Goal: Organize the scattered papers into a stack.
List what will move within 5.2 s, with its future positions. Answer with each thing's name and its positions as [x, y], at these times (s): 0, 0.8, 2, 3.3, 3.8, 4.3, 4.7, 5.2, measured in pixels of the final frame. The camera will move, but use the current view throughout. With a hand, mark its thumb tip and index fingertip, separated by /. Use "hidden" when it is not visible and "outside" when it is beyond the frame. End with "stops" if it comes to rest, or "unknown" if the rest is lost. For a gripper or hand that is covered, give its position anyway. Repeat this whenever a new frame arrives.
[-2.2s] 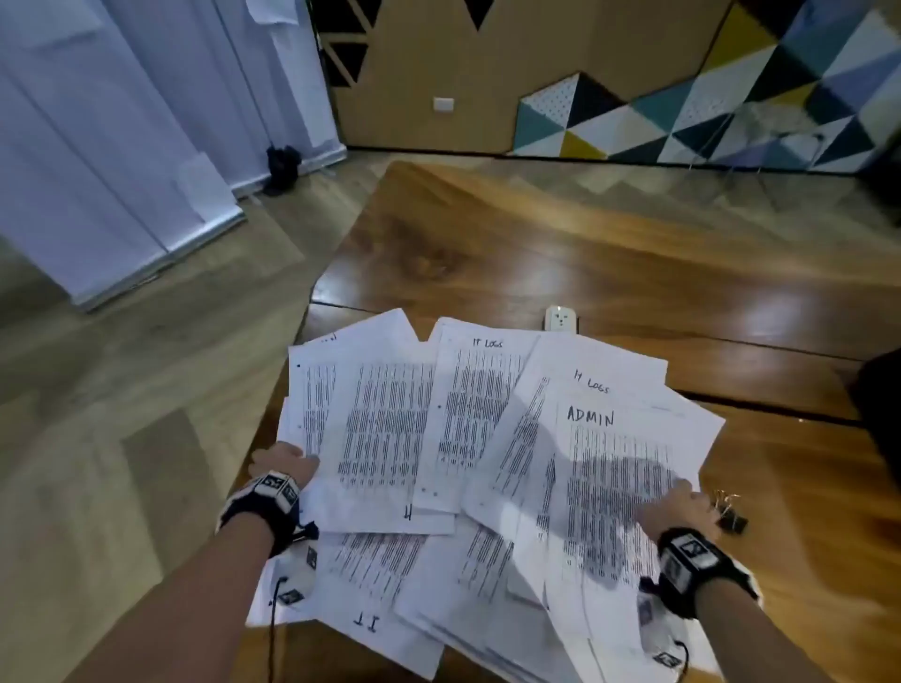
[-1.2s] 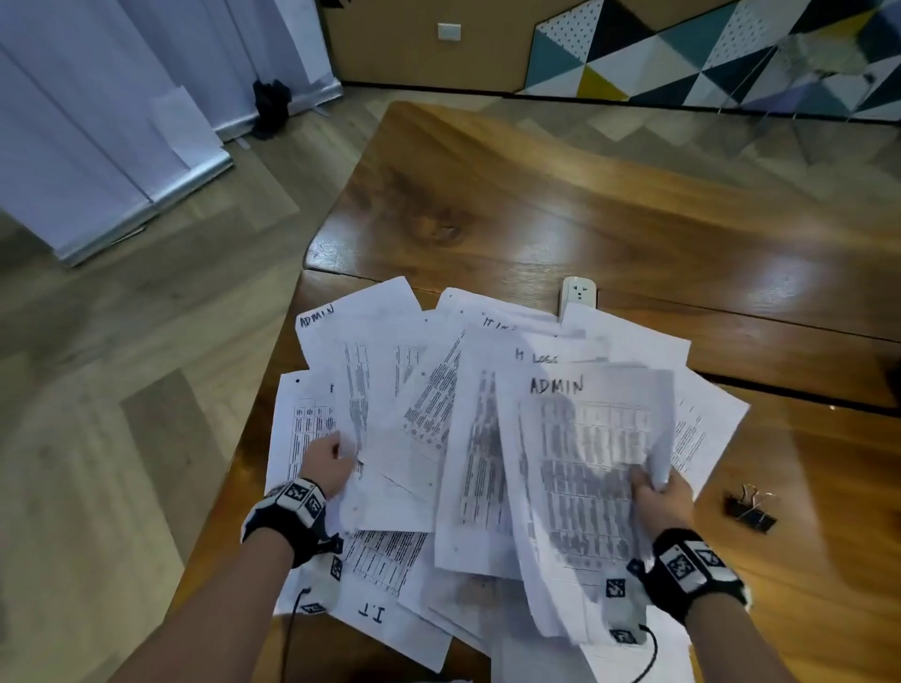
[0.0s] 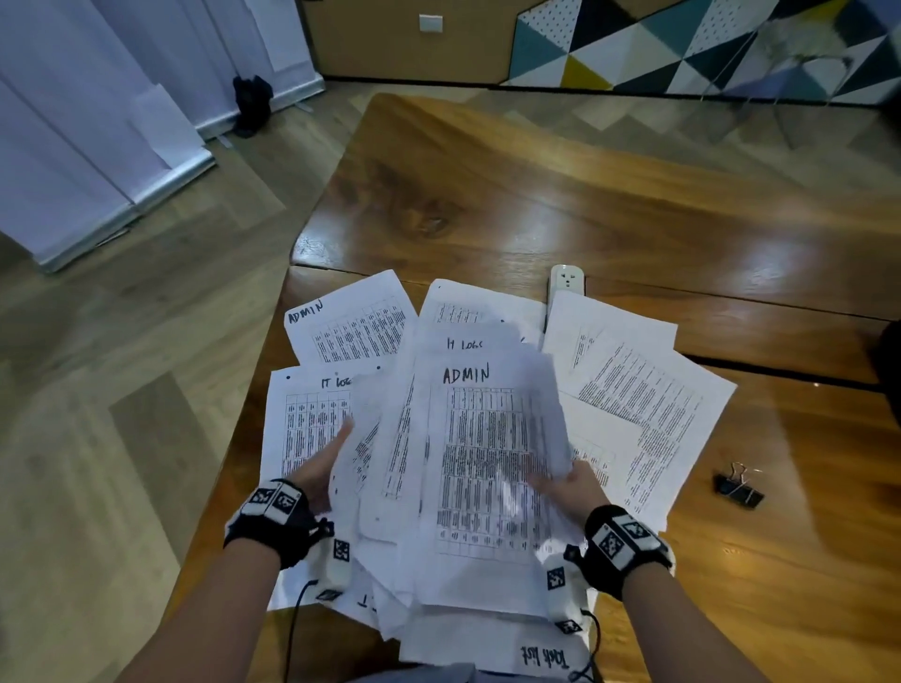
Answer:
printed white papers: [458, 468] [462, 474] [482, 466] [467, 464] [474, 458] [478, 436] [494, 388] [481, 470]
left hand: [355, 427]/[381, 440] [390, 485]/[394, 473] [405, 438]/[407, 440] [376, 397]/[360, 410] [434, 423]/[404, 418] [415, 429]/[416, 413] [421, 378]/[404, 365] [384, 452]/[376, 449]
right hand: [525, 479]/[549, 477] [604, 468]/[679, 471] [556, 431]/[561, 435] [524, 448]/[543, 435] [514, 449]/[544, 432] [517, 450]/[538, 414] [555, 407]/[560, 396] [528, 461]/[554, 475]

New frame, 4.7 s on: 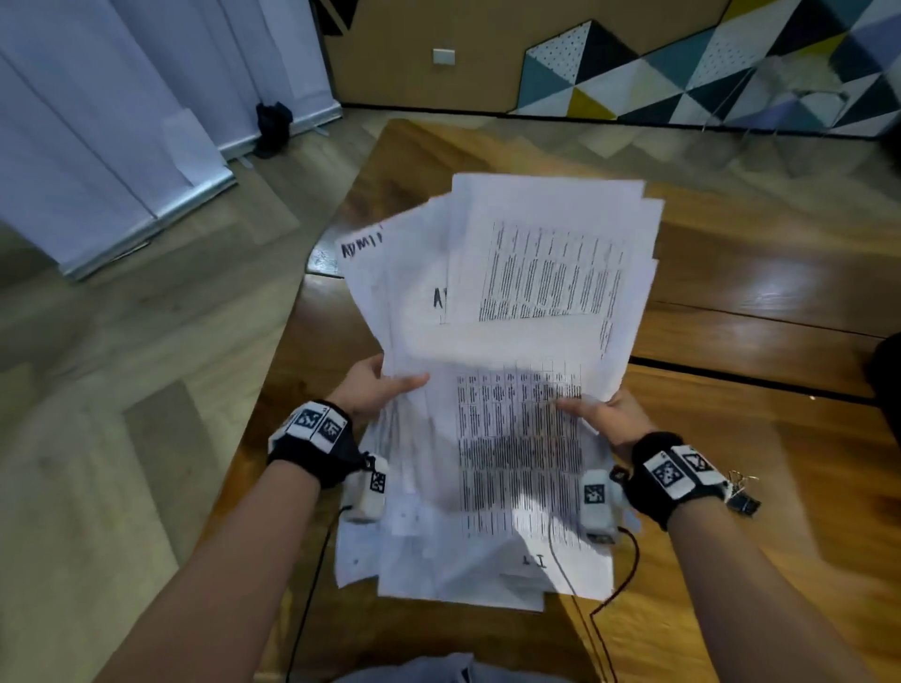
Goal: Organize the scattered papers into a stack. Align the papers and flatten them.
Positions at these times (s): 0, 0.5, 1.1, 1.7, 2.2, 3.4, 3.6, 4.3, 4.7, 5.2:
printed white papers: [496, 387] [482, 469] [506, 402] [534, 269] [546, 291] [525, 340] [510, 350] [519, 342] [491, 330] [513, 279]
left hand: [426, 375]/[411, 364] [389, 450]/[381, 448] [454, 390]/[440, 386] [463, 300]/[459, 282] [481, 323]/[485, 295] [454, 274]/[458, 266] [432, 273]/[450, 288] [524, 322]/[492, 280] [420, 272]/[420, 262] [380, 289]/[381, 285]
right hand: [554, 406]/[559, 397] [528, 461]/[553, 476] [557, 412]/[564, 411] [583, 344]/[603, 307] [584, 352]/[598, 320] [596, 346]/[594, 306] [556, 367]/[563, 324] [552, 317]/[554, 313] [596, 352]/[595, 335] [617, 330]/[628, 313]

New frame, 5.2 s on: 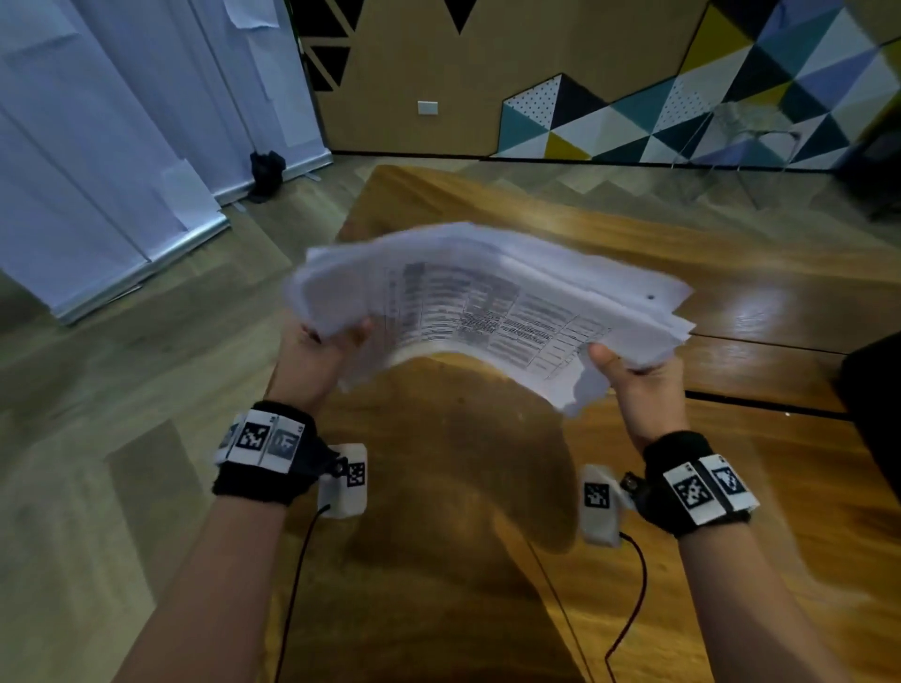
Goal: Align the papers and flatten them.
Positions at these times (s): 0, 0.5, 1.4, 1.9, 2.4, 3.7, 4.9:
printed white papers: [490, 310] [475, 397] [479, 411] [478, 408] [483, 411] [494, 365] [497, 363]
left hand: [367, 323]/[367, 319] [394, 419]/[394, 407] [379, 407]/[388, 393] [356, 402]/[371, 378] [356, 397]/[379, 377] [426, 346]/[444, 316] [423, 334]/[427, 280]
right hand: [589, 354]/[597, 338] [562, 390]/[588, 338] [565, 428]/[577, 380] [558, 424]/[558, 390] [561, 425]/[556, 407] [545, 352]/[543, 338] [564, 338]/[562, 332]

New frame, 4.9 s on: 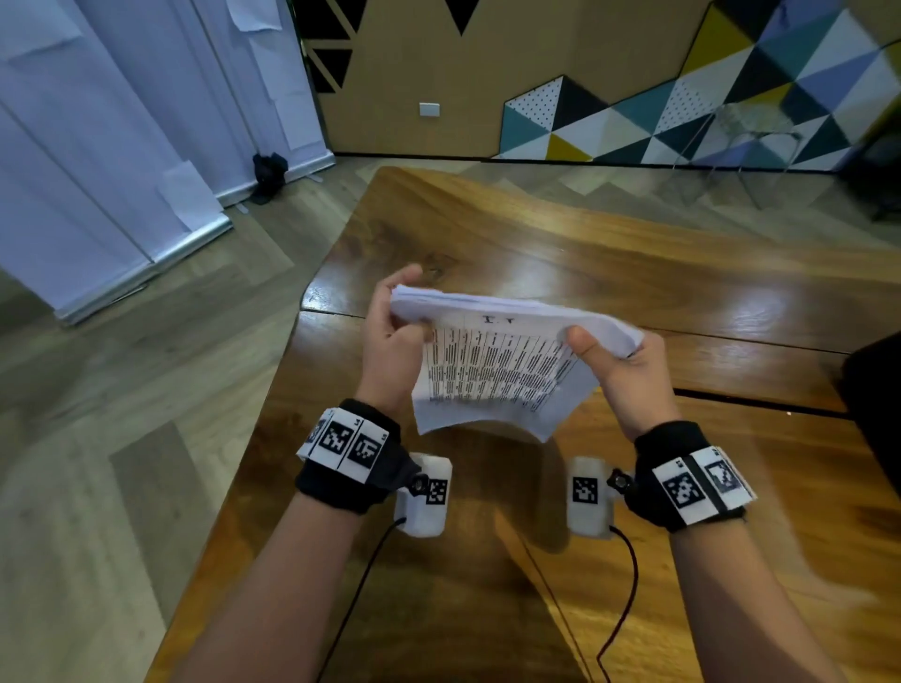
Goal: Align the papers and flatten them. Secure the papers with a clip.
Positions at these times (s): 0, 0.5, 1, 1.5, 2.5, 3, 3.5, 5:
printed white papers: [500, 360] [503, 377] [470, 370] [480, 368] [494, 416] [490, 462] [490, 531] [502, 547]
black binder clip: [733, 516] [733, 516] [733, 516] [733, 516] [733, 516] [733, 516] [733, 516] [510, 419]
left hand: [426, 332]/[429, 278] [472, 325]/[462, 278] [395, 316]/[389, 319] [386, 364]/[386, 353] [448, 360]/[462, 356] [429, 372]/[437, 371] [437, 420]/[436, 433] [480, 437]/[486, 439]
right hand: [565, 335]/[564, 329] [546, 330]/[539, 338] [581, 386]/[578, 395] [576, 381]/[572, 363] [537, 383]/[539, 382] [545, 442]/[541, 426] [535, 475]/[537, 474] [526, 414]/[515, 388]

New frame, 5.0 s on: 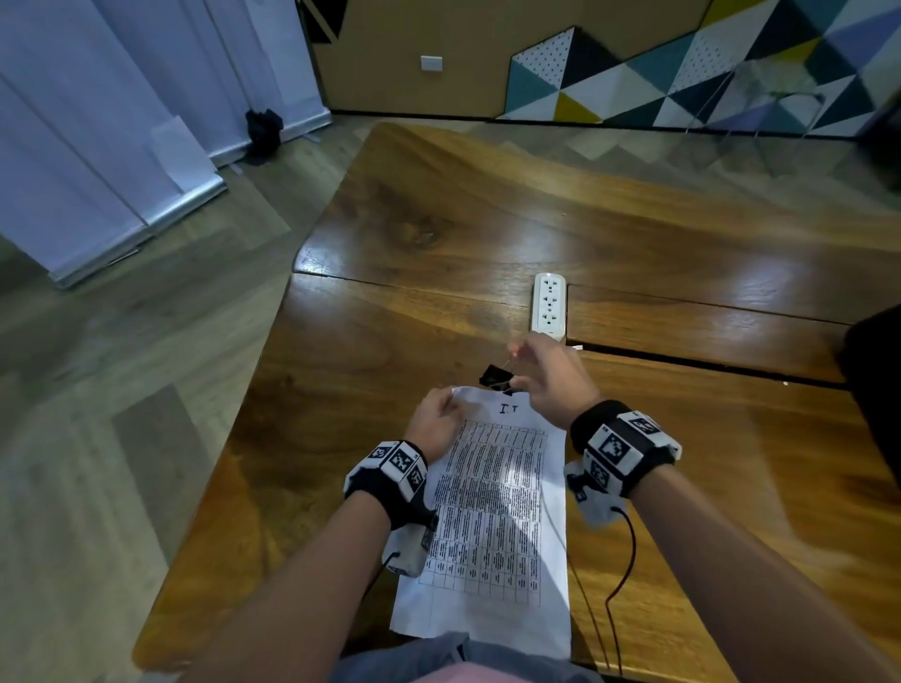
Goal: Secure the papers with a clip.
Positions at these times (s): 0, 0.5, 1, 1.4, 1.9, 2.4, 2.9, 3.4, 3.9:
printed white papers: [490, 507] [490, 506] [489, 510] [487, 503] [487, 513] [488, 513] [502, 458] [460, 318] [467, 343]
black binder clip: [497, 379] [489, 395] [487, 402] [482, 391] [484, 403] [504, 404] [546, 352] [417, 167] [434, 260]
left hand: [471, 401]/[478, 403] [480, 400]/[465, 409] [474, 405]/[468, 391] [469, 381]/[464, 387] [480, 393]/[468, 403] [509, 404]/[496, 408] [460, 465]/[452, 463] [411, 351]/[409, 352] [403, 384]/[398, 384]
right hand: [518, 378]/[508, 352] [520, 379]/[491, 372] [496, 388]/[503, 391] [487, 421]/[491, 427] [480, 427]/[476, 405] [484, 447]/[476, 399] [496, 386]/[520, 364] [507, 415]/[502, 424] [516, 406]/[509, 404]

